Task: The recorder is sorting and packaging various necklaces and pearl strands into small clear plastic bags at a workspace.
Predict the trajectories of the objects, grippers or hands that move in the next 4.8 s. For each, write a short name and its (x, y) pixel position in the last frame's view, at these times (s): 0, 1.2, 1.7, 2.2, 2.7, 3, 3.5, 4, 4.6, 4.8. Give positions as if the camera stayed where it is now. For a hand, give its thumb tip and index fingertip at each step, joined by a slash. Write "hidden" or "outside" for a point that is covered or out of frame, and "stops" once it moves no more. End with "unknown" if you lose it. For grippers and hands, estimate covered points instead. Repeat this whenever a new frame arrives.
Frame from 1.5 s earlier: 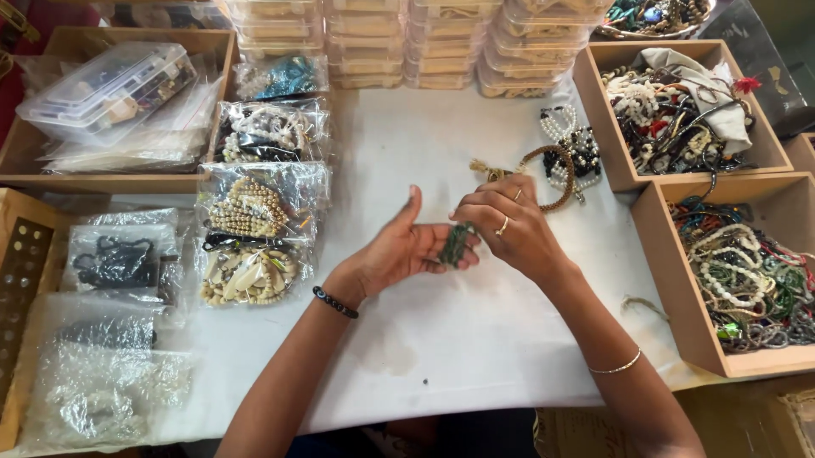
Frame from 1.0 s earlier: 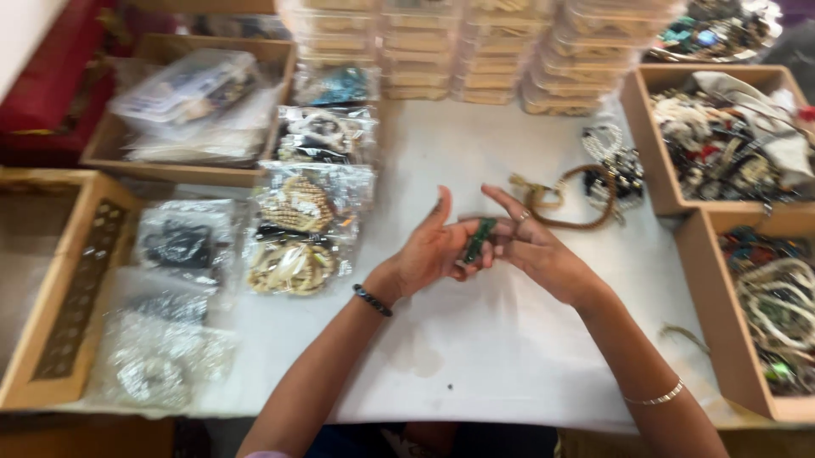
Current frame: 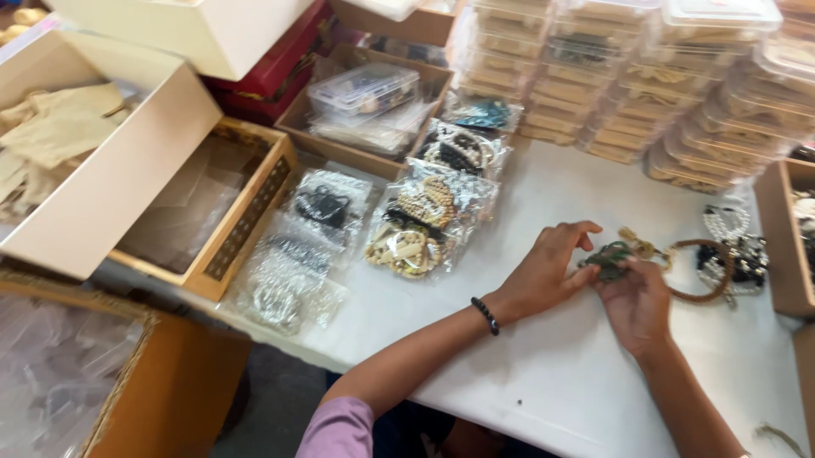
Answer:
green bead necklace: (609, 261) (587, 264) (583, 260) (579, 270) (581, 269) (581, 269) (591, 263) (611, 266) (662, 259) (626, 263)
small zip bag with reddish beads: hidden hidden hidden hidden (453, 68) (529, 116) (609, 237) (593, 243) (566, 243) (563, 239)
left hand: (593, 272)/(597, 230) (245, 163)/(253, 150) (236, 198)/(247, 166) (425, 117)/(429, 111) (459, 40)/(463, 35) (521, 73)/(531, 68) (608, 208)/(623, 209) (593, 237)/(597, 238) (578, 290)/(570, 281) (562, 273)/(555, 271)
right hand: (631, 258)/(615, 254) (602, 263)/(588, 257) (594, 260)/(586, 255) (591, 268)/(587, 264) (589, 265)/(583, 267) (588, 265)/(584, 272) (601, 268)/(594, 259) (618, 264)/(611, 261) (671, 253)/(657, 255) (618, 260)/(610, 267)

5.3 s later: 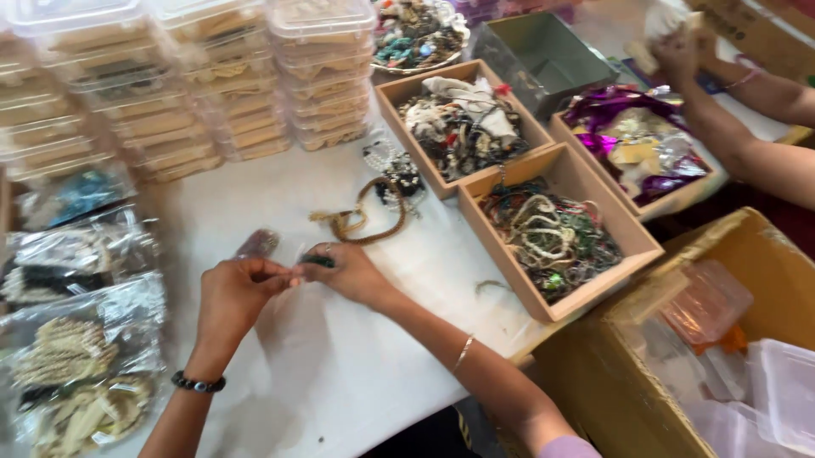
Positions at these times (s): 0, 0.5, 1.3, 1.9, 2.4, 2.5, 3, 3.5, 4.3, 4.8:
green bead necklace: (318, 261) (284, 223) (253, 233) (271, 246) (286, 257) (285, 250) (298, 251) (305, 279) (287, 253) (290, 258)
small zip bag with reddish beads: (270, 254) (284, 248) (256, 256) (238, 257) (259, 241) (257, 230) (293, 228) (293, 261) (295, 263) (301, 256)
left hand: (290, 277)/(288, 275) (268, 245)/(263, 240) (236, 237)/(240, 229) (231, 231)/(220, 216) (299, 286)/(305, 263) (276, 267)/(288, 259) (282, 271)/(278, 260) (282, 283)/(281, 263) (266, 300)/(276, 278) (274, 283)/(264, 256)
right hand: (303, 269)/(309, 271) (288, 239)/(281, 226) (262, 227)/(245, 226) (267, 237)/(260, 234) (241, 219)/(226, 173) (250, 210)/(246, 163) (318, 237)/(315, 232) (320, 249)/(316, 244) (325, 264)/(312, 256) (326, 253)/(333, 246)

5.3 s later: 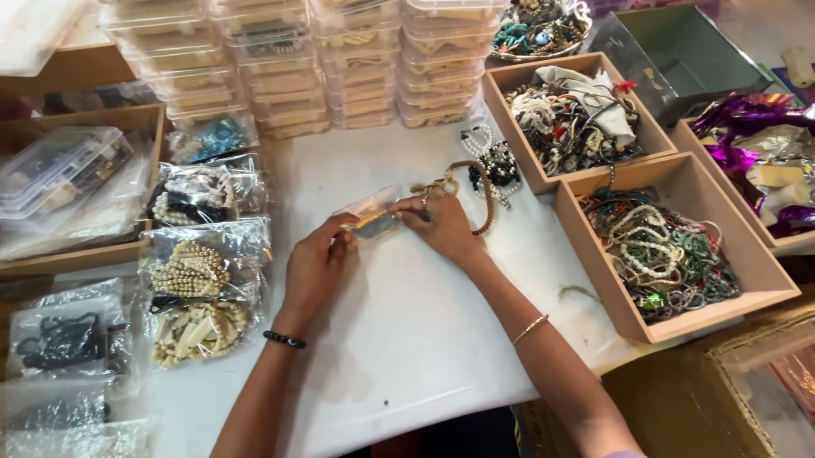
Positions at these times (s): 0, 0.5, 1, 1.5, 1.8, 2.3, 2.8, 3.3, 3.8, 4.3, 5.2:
green bead necklace: (374, 224) (373, 226) (364, 229) (160, 174) (200, 235) stops
small zip bag with reddish beads: (369, 216) (370, 221) (367, 228) (165, 176) (206, 235) stops
golden-brown rope necklace: (467, 196) (467, 196) (467, 196) (467, 196) (467, 196) (387, 265) (368, 219) (379, 245) (367, 238) (361, 250) (343, 241)
left hand: (344, 234)/(345, 217) (362, 250)/(354, 223) (339, 220)/(348, 227) (346, 225)/(360, 226) (346, 241)/(352, 239) (386, 265)/(370, 217) (293, 214)/(330, 196) (370, 243)/(363, 215) (339, 224)/(361, 209) (367, 253)/(371, 219) (466, 236)/(484, 220)
right hand: (401, 217)/(395, 206) (399, 246)/(390, 213) (398, 212)/(401, 210) (230, 138)/(230, 146) (257, 198)/(269, 180) (389, 248)/(386, 252) (400, 224)/(393, 228) (385, 238)/(384, 227) (381, 236)/(370, 223) (383, 252)/(374, 212) (368, 242)/(364, 236)

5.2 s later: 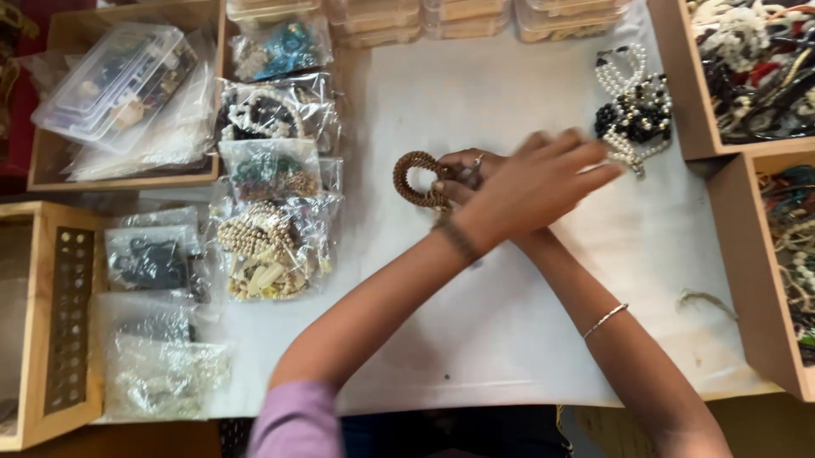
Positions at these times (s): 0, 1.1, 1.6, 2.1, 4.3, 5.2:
golden-brown rope necklace: (422, 179) (586, 162) (606, 159) (626, 155) stops
black, white and gold bead necklace: (634, 123) (634, 123) (634, 123) (421, 205) (450, 187) (515, 157)
left hand: (582, 186)/(616, 168) (505, 312)/(547, 299) unknown
right hand: (450, 176)/(446, 164) (573, 131)/(582, 108) (569, 156)/(571, 144) (453, 187)/(456, 168) (470, 167)/(469, 164) (594, 123)/(575, 127)

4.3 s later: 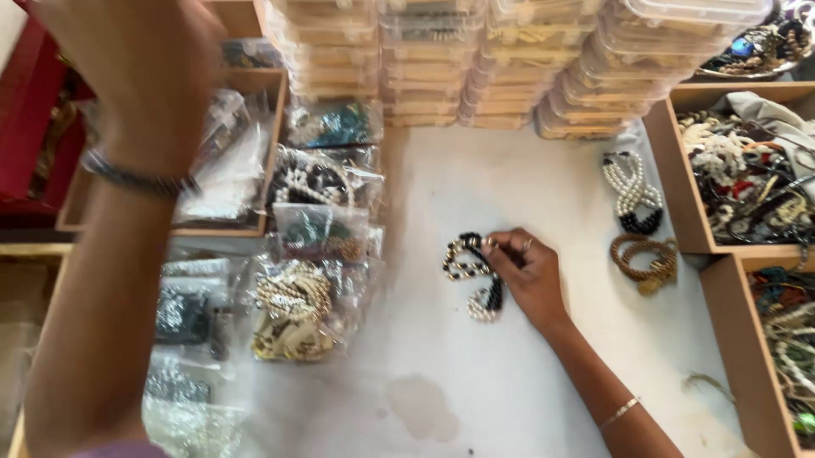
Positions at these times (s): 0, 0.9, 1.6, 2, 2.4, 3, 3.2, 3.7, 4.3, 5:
black, white and gold bead necklace: (474, 272) (548, 250) (477, 244) (487, 241) (485, 236) (563, 229) (508, 253) (457, 227) (480, 276) (554, 225)
clear plastic bag: hidden (478, 220) (478, 220) (478, 220) (478, 220) (478, 220) (478, 220) (478, 220) (478, 220) (483, 236)
left hand: outside (514, 301)/(505, 256) (443, 234)/(465, 232) (472, 260)/(458, 229) (445, 247)/(455, 230) (438, 249)/(448, 239) (505, 298)/(494, 232) (391, 206)/(445, 190) (477, 296)/(489, 274) (430, 256)/(457, 245)
right hand: (486, 248)/(485, 244) (613, 230)/(595, 230) (525, 222)/(518, 219) (552, 200)/(529, 197) (492, 252)/(500, 214) (582, 213)/(582, 186) (528, 274)/(522, 239) (495, 266)/(483, 259) (491, 315)/(462, 250) (563, 241)/(549, 213)

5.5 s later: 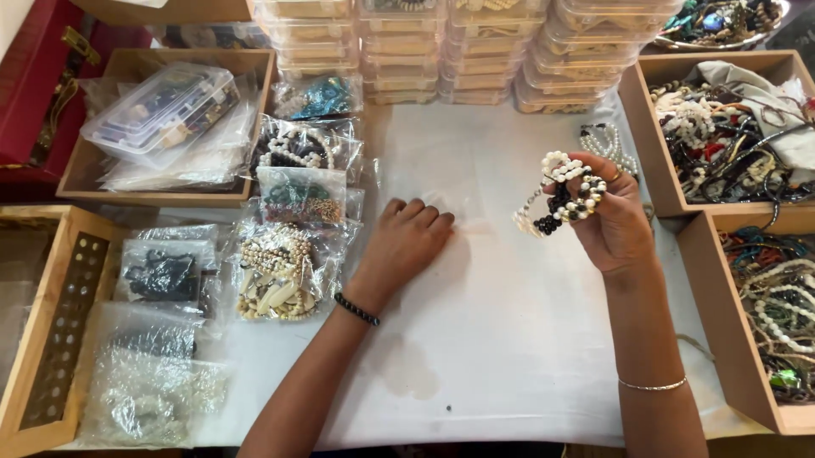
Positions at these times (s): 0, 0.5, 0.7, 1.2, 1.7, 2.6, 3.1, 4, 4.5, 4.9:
black, white and gold bead necklace: (562, 195) (572, 196) (520, 213) (470, 247) (508, 223) (460, 240) (463, 205) (468, 197) (461, 214) (456, 201)
clear plastic bag: (433, 184) (439, 190) (430, 187) (432, 194) (424, 192) (425, 190) (413, 173) (421, 166) (433, 183) (436, 173)
left hand: (445, 234)/(446, 224) (458, 237)/(447, 231) (459, 225)/(448, 222) (444, 204)/(445, 204) (447, 240)/(453, 216) (437, 218)/(442, 207) (455, 231)/(456, 206) (459, 226)/(464, 197) (445, 227)/(455, 198) (454, 230)/(463, 204)
right hand: (589, 192)/(574, 160) (594, 176)/(583, 148) (540, 185)/(525, 169) (492, 240)/(459, 227) (504, 220)/(488, 205) (464, 278)/(452, 244) (459, 231)/(463, 213) (462, 244)/(472, 213) (467, 264)/(466, 247) (460, 248)/(467, 221)

